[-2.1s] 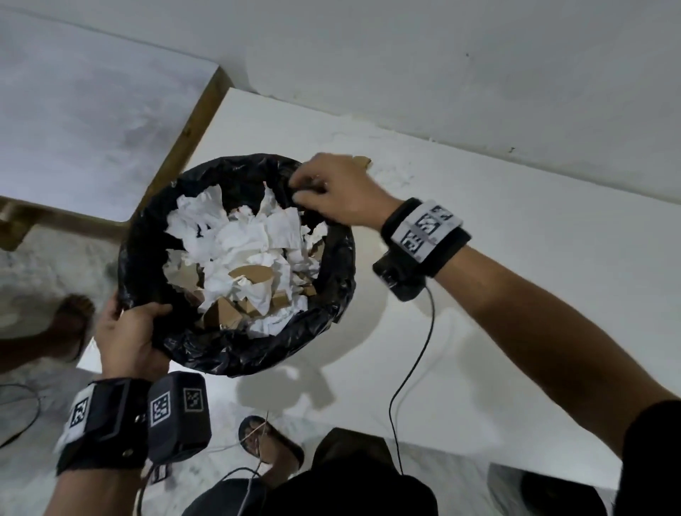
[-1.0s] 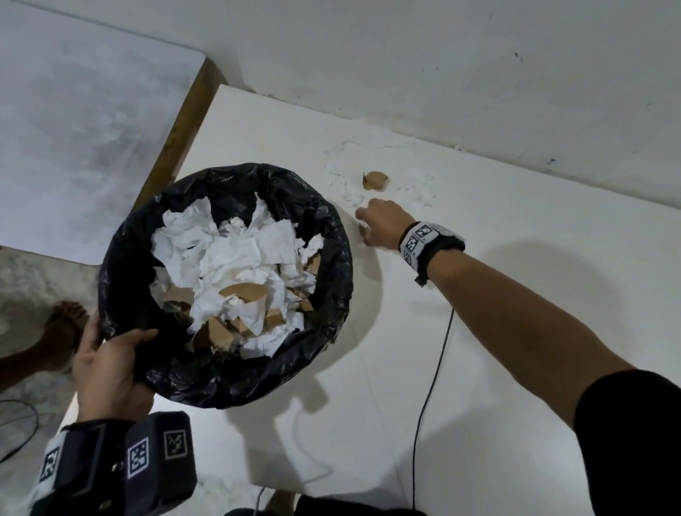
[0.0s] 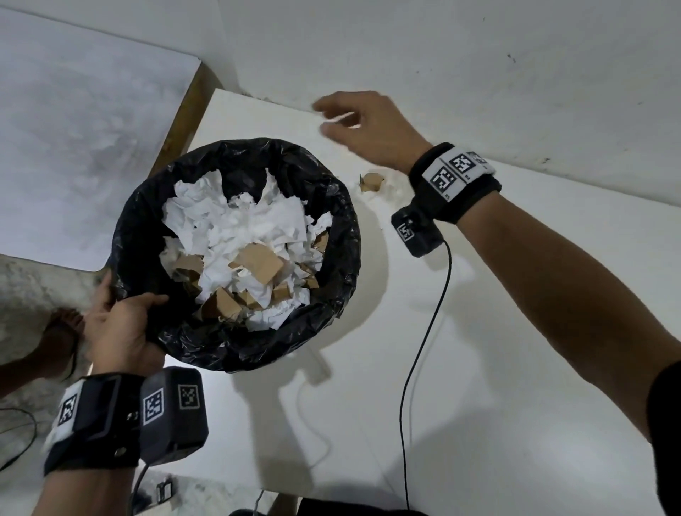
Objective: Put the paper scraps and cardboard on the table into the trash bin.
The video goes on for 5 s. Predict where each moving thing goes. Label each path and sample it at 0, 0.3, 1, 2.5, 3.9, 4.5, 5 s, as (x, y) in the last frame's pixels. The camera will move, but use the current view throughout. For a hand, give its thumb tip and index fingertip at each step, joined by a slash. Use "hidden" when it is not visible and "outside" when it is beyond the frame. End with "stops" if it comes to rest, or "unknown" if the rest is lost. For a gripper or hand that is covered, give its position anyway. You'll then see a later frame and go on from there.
trash bin with black liner: (235, 254) (232, 255) (226, 261) (227, 265) (208, 258) (188, 273) (186, 264)
flat brown cardboard piece: (259, 262) (262, 268) (256, 273) (259, 279) (243, 270) (225, 281) (222, 273)
bunch of white paper and cardboard scrap: (373, 185) (373, 185) (357, 189) (206, 270) (185, 264) (167, 280) (165, 271)
bunch of thin white paper shreds: (345, 149) (345, 149) (345, 149) (345, 149) (345, 149) (345, 149) (325, 154)
left hand: (168, 298)/(132, 260) (167, 300)/(129, 260) (161, 305)/(120, 266) (161, 308)/(122, 269) (139, 307)/(99, 266) (121, 320)/(67, 283) (115, 310)/(74, 281)
right hand: (324, 126)/(316, 103) (397, 212)/(400, 177) (353, 200)/(357, 184) (413, 233)/(410, 221) (240, 144)/(223, 124) (342, 183)/(334, 185) (337, 157)/(328, 154)

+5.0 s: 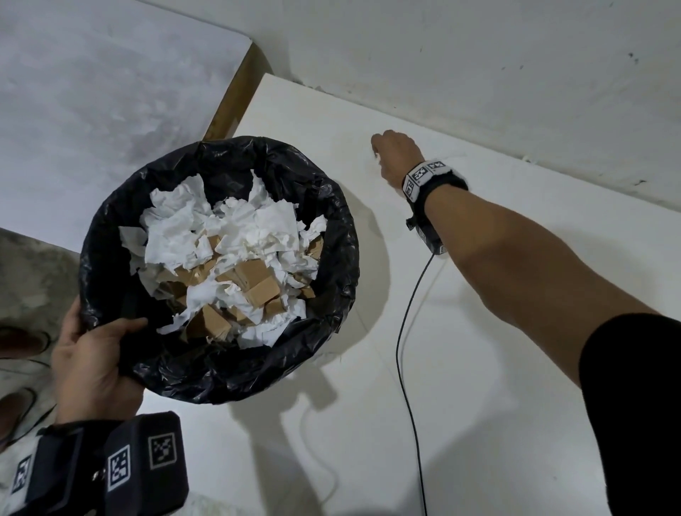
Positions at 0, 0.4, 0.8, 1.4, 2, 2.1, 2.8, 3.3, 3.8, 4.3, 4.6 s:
trash bin with black liner: (219, 269) (197, 295) (169, 328) (131, 386) (286, 323) (309, 301) (361, 250) (366, 248) (358, 258) (315, 295) (190, 426)
flat brown cardboard piece: (256, 282) (237, 310) (213, 344) (177, 397) (319, 339) (338, 322) (387, 268) (392, 267) (383, 282) (354, 328) (257, 443)
bunch of white paper and cardboard scrap: (198, 276) (172, 306) (140, 344) (100, 399) hidden hidden hidden hidden hidden hidden hidden
bunch of thin white paper shreds: (377, 154) (381, 233) (372, 250) (354, 286) hidden hidden hidden hidden hidden hidden hidden
narrow white paper strip: (527, 160) (527, 160) (527, 160) (527, 160) (527, 160) (527, 160) (527, 160) (555, 174) (591, 194) (572, 238) outside
right hand: (391, 160)/(381, 155) (383, 240)/(371, 232) (337, 341)/(323, 355) (357, 311)/(339, 303) (285, 318)/(264, 268) (353, 264)/(348, 223) (508, 190)/(517, 156) (536, 194)/(525, 189) (613, 171)/(594, 170) (632, 221)/(588, 195) outside

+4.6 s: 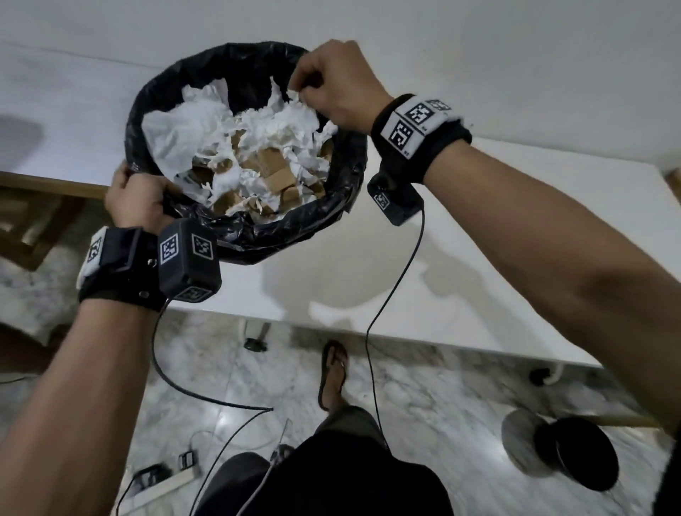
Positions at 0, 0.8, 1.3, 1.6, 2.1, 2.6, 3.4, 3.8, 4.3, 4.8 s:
trash bin with black liner: (247, 151) (398, 353) (521, 436) (499, 419) (372, 342) (278, 275) (247, 289) (221, 387) (200, 426) (171, 388)
flat brown cardboard piece: (276, 170) (416, 371) (528, 457) (507, 440) (383, 360) (296, 286) (268, 295) (248, 391) (226, 428) (196, 390)
left hand: (175, 186)/(149, 158) (324, 395)/(295, 349) (443, 444)/(423, 387) (422, 421)/(404, 369) (298, 359)/(282, 312) (218, 301)/(193, 271) (192, 332)/(153, 302) (160, 458)/(112, 430) outside/(80, 484) (104, 470)/(52, 447)
right hand: (308, 88)/(293, 89) (474, 286)/(475, 242) (605, 385)/(589, 351) (588, 372)/(573, 341) (445, 283)/(443, 259) (359, 187)/(358, 180) (332, 205)/(327, 209) (303, 230)/(295, 231) (250, 256)/(242, 261) (227, 228)/(219, 232)

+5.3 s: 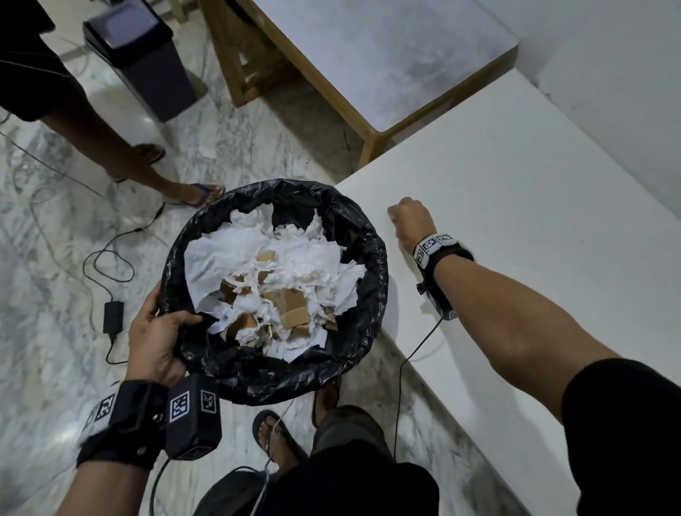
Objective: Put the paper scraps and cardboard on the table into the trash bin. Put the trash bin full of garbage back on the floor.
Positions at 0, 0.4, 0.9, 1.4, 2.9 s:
trash bin with black liner: (275, 291) (280, 309) (338, 421) outside (391, 486)
flat brown cardboard piece: (293, 307) (298, 329) (345, 448) outside (379, 494)
tiny white paper bits: (398, 250) (404, 291) (415, 369) hidden hidden
left hand: (203, 320)/(185, 275) (206, 332)/(196, 280) (258, 410)/(272, 350) outside/(407, 485) (386, 458)/(390, 442)
right hand: (410, 225)/(402, 226) (448, 268)/(437, 261) (435, 386)/(421, 364) outside outside

